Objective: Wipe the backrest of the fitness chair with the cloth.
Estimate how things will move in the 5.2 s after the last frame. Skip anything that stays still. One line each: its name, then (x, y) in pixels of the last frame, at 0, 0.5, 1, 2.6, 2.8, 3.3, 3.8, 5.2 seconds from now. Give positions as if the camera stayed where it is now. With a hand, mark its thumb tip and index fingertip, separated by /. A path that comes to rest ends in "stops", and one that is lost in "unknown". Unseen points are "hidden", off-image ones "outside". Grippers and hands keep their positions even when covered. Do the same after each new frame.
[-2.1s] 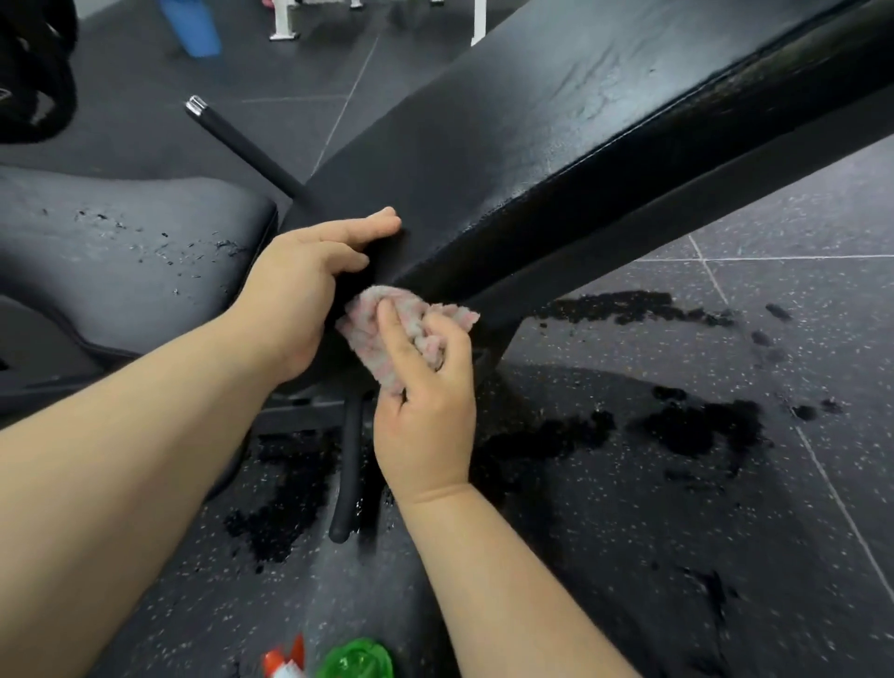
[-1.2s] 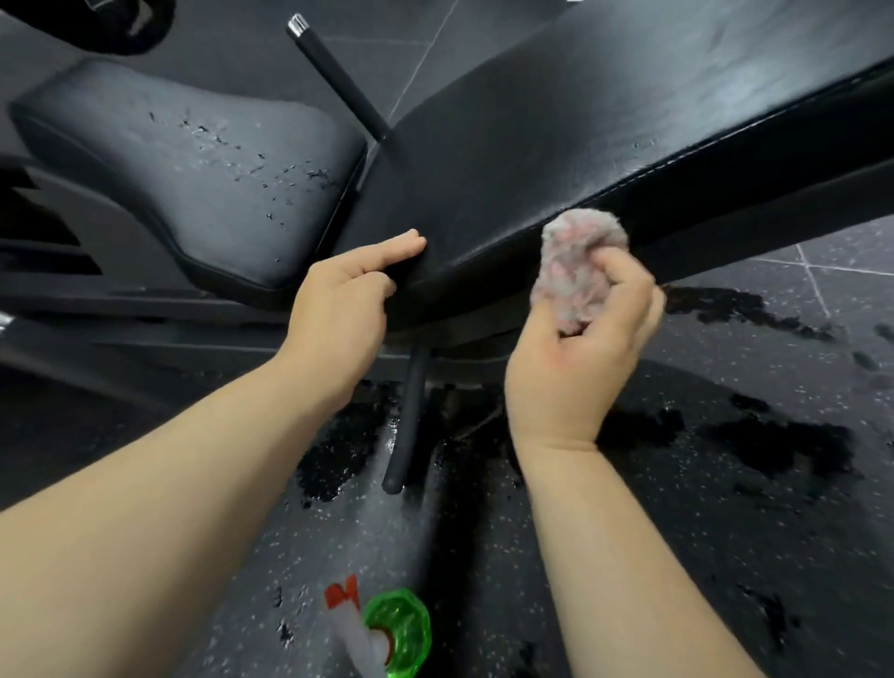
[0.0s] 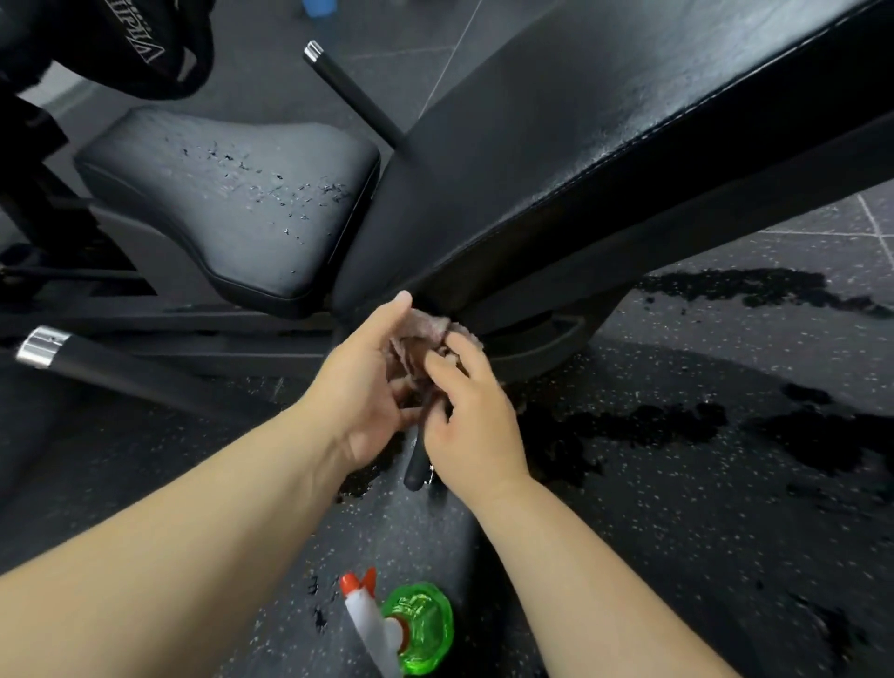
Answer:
pink and grey cloth: (426, 344) (455, 295) (465, 294) (345, 333) (367, 342) (396, 337) (340, 362) (368, 351)
left hand: (418, 306)/(450, 330) (449, 299)/(469, 281) (464, 288)/(471, 284) (333, 339)/(330, 316) (359, 351)/(342, 334) (386, 331)/(377, 319) (338, 351)/(330, 350) (344, 338)/(345, 336)
right hand: (438, 398)/(410, 353) (506, 279)/(492, 277) (475, 323)/(470, 289) (468, 340)/(479, 307) (462, 340)/(467, 310) (469, 335)/(478, 327) (494, 334)/(494, 309) (519, 330)/(528, 279)

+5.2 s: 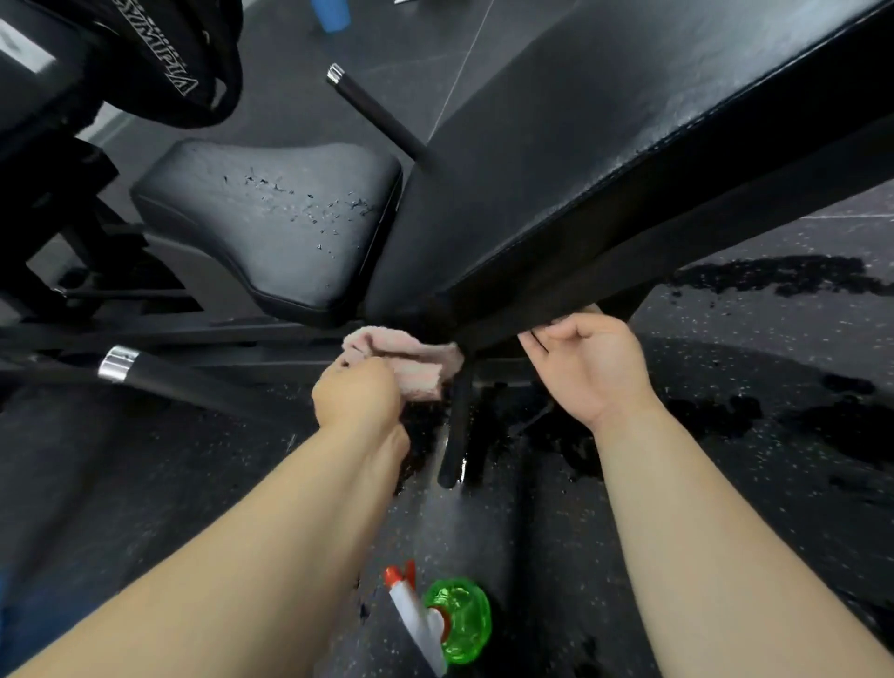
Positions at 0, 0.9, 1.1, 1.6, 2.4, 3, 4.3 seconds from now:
pink and grey cloth: (402, 359) (517, 378) (552, 410) (584, 444) (545, 440) (424, 340) (394, 395)
left hand: (379, 347)/(381, 346) (501, 401)/(506, 382) (537, 406)/(540, 397) (576, 464)/(572, 458) (551, 415)/(569, 387) (415, 353)/(417, 349) (391, 364)/(403, 371)
right hand: (545, 334)/(552, 285) (541, 376)/(518, 357) (568, 418)/(546, 398) (587, 433)/(567, 410) (545, 449)/(536, 409) (418, 360)/(400, 339) (427, 667)/(407, 523)

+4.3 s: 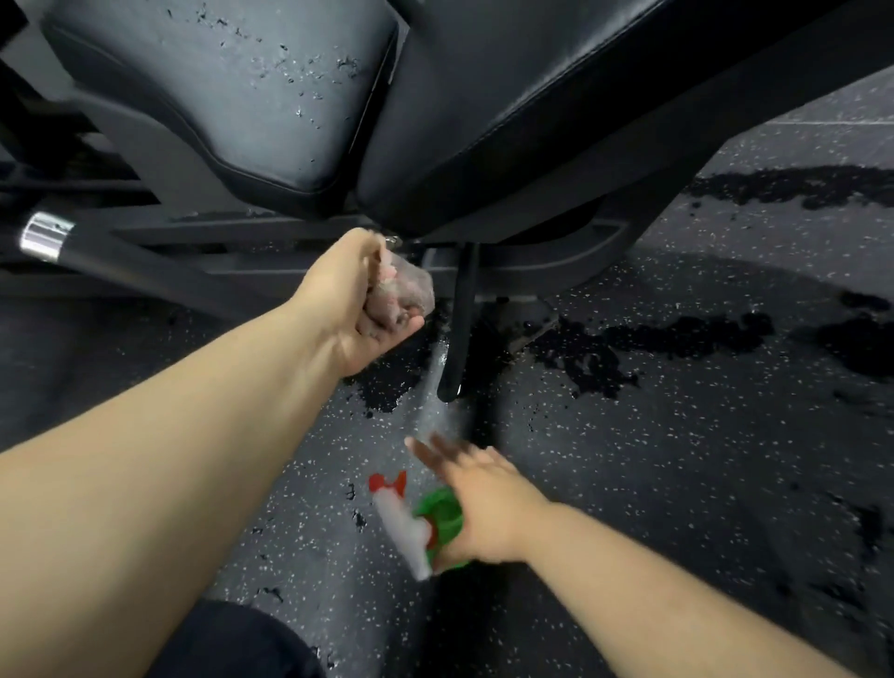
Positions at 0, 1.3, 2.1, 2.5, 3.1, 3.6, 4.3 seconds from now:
pink and grey cloth: (398, 291) (714, 205) hidden hidden outside outside hidden
green spray bottle: (433, 524) outside hidden hidden outside outside outside
left hand: (393, 255)/(409, 262) (703, 206)/(730, 228) unknown
right hand: (430, 568)/(408, 434) outside unknown

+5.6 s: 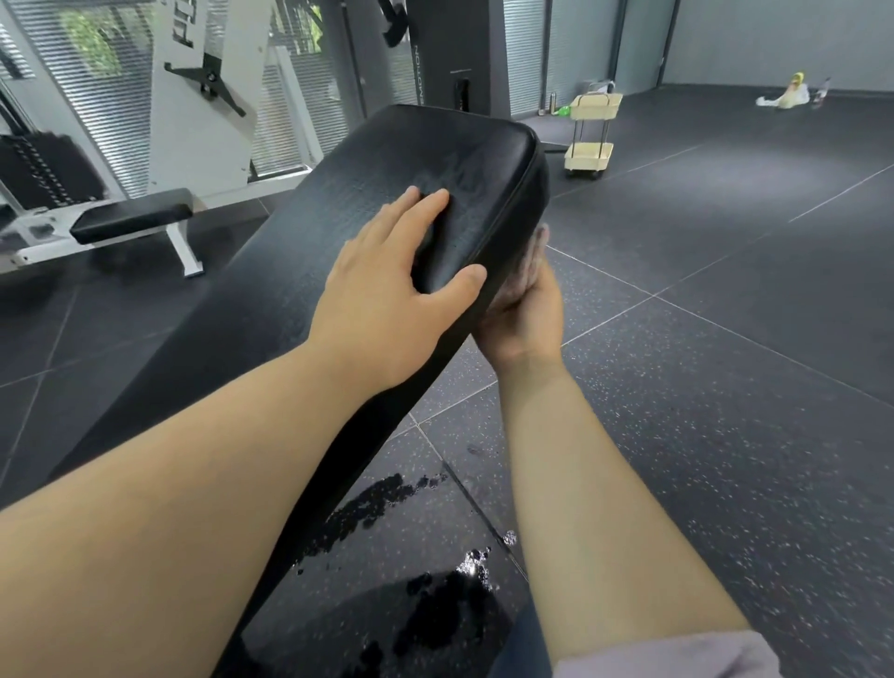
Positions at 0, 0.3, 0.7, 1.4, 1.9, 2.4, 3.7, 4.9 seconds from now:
pink and grey cloth: (522, 270) (443, 375) (532, 245) (442, 373) (441, 379) (360, 483) (295, 552) (230, 630)
left hand: (475, 261)/(443, 180) (478, 261)/(443, 182) (420, 348)/(387, 262) (415, 345)/(386, 262) (345, 425)/(308, 339) (331, 421)/(306, 340) (140, 664)/(119, 581) outside/(100, 609)
right hand: (522, 243)/(488, 227) (440, 340)/(447, 360) (516, 215)/(482, 222) (464, 319)/(409, 318) (454, 333)/(442, 358) (360, 424)/(370, 464) (301, 518)/(297, 525) (209, 669)/(240, 593)

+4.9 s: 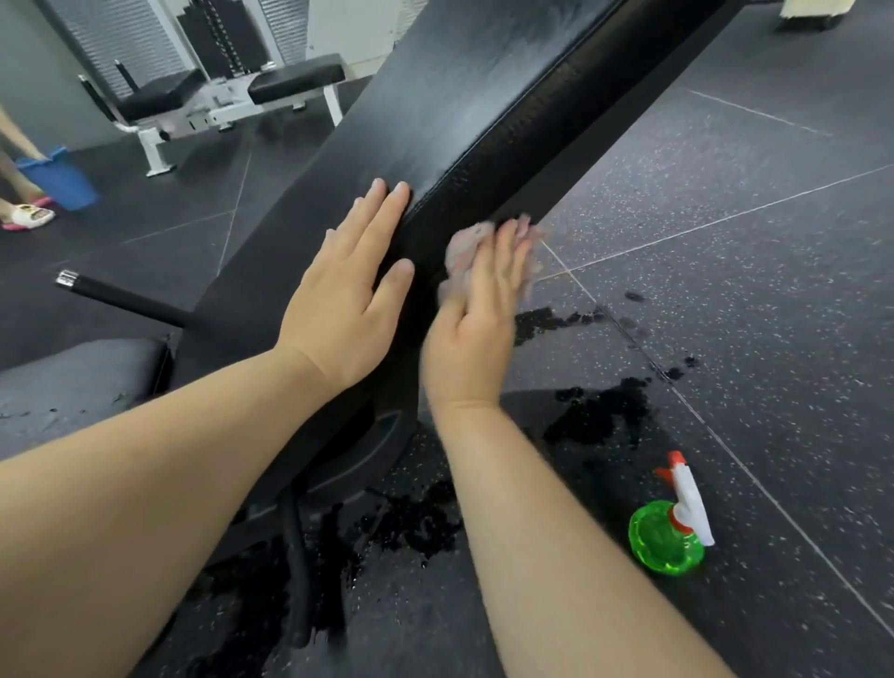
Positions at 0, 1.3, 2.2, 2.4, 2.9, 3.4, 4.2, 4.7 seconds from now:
pink and grey cloth: (482, 261) (367, 395) (331, 431) (333, 428) (237, 522) (275, 497) (357, 452) (227, 519)
left hand: (396, 256)/(396, 180) (333, 345)/(321, 272) (239, 422)/(221, 372) (185, 476)/(184, 432) (135, 517)/(159, 488) (284, 509)/(285, 494) (340, 481)/(351, 448) (248, 515)/(241, 514)
right hand: (462, 291)/(494, 229) (355, 393)/(345, 385) (315, 444)/(304, 442) (312, 441)/(296, 442) (225, 529)/(212, 533) (288, 485)/(273, 479) (370, 399)/(382, 385) (398, 388)/(387, 361)

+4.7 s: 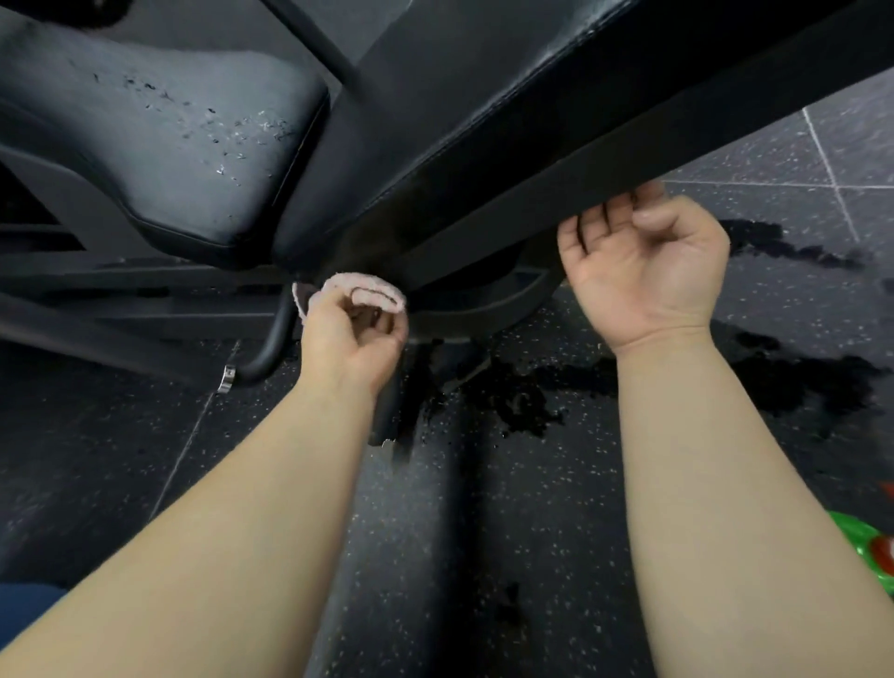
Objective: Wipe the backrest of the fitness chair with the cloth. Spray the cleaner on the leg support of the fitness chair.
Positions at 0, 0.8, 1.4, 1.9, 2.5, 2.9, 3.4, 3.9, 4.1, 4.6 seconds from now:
pink and grey cloth: (355, 294) (448, 285) (549, 383) (651, 404) (734, 490) (778, 515) (806, 408) outside (834, 193) outside
green spray bottle: (869, 551) (869, 551) (869, 551) (869, 551) (869, 551) (869, 551) (845, 537) outside outside (746, 413)
left hand: (375, 302)/(371, 295) (462, 291)/(468, 279) (537, 378)/(568, 344) (634, 377)/(637, 429) (699, 495)/(717, 475) (789, 505)/(754, 487) (802, 425)/(776, 417) outside (818, 217)/(837, 167) (877, 102)/outside
right hand: (630, 216)/(636, 167) (603, 189)/(627, 174) (583, 373)/(573, 366) (669, 435)/(668, 375) (761, 508)/(768, 437) (848, 585)/outside outside outside outside (810, 306)/(822, 302)

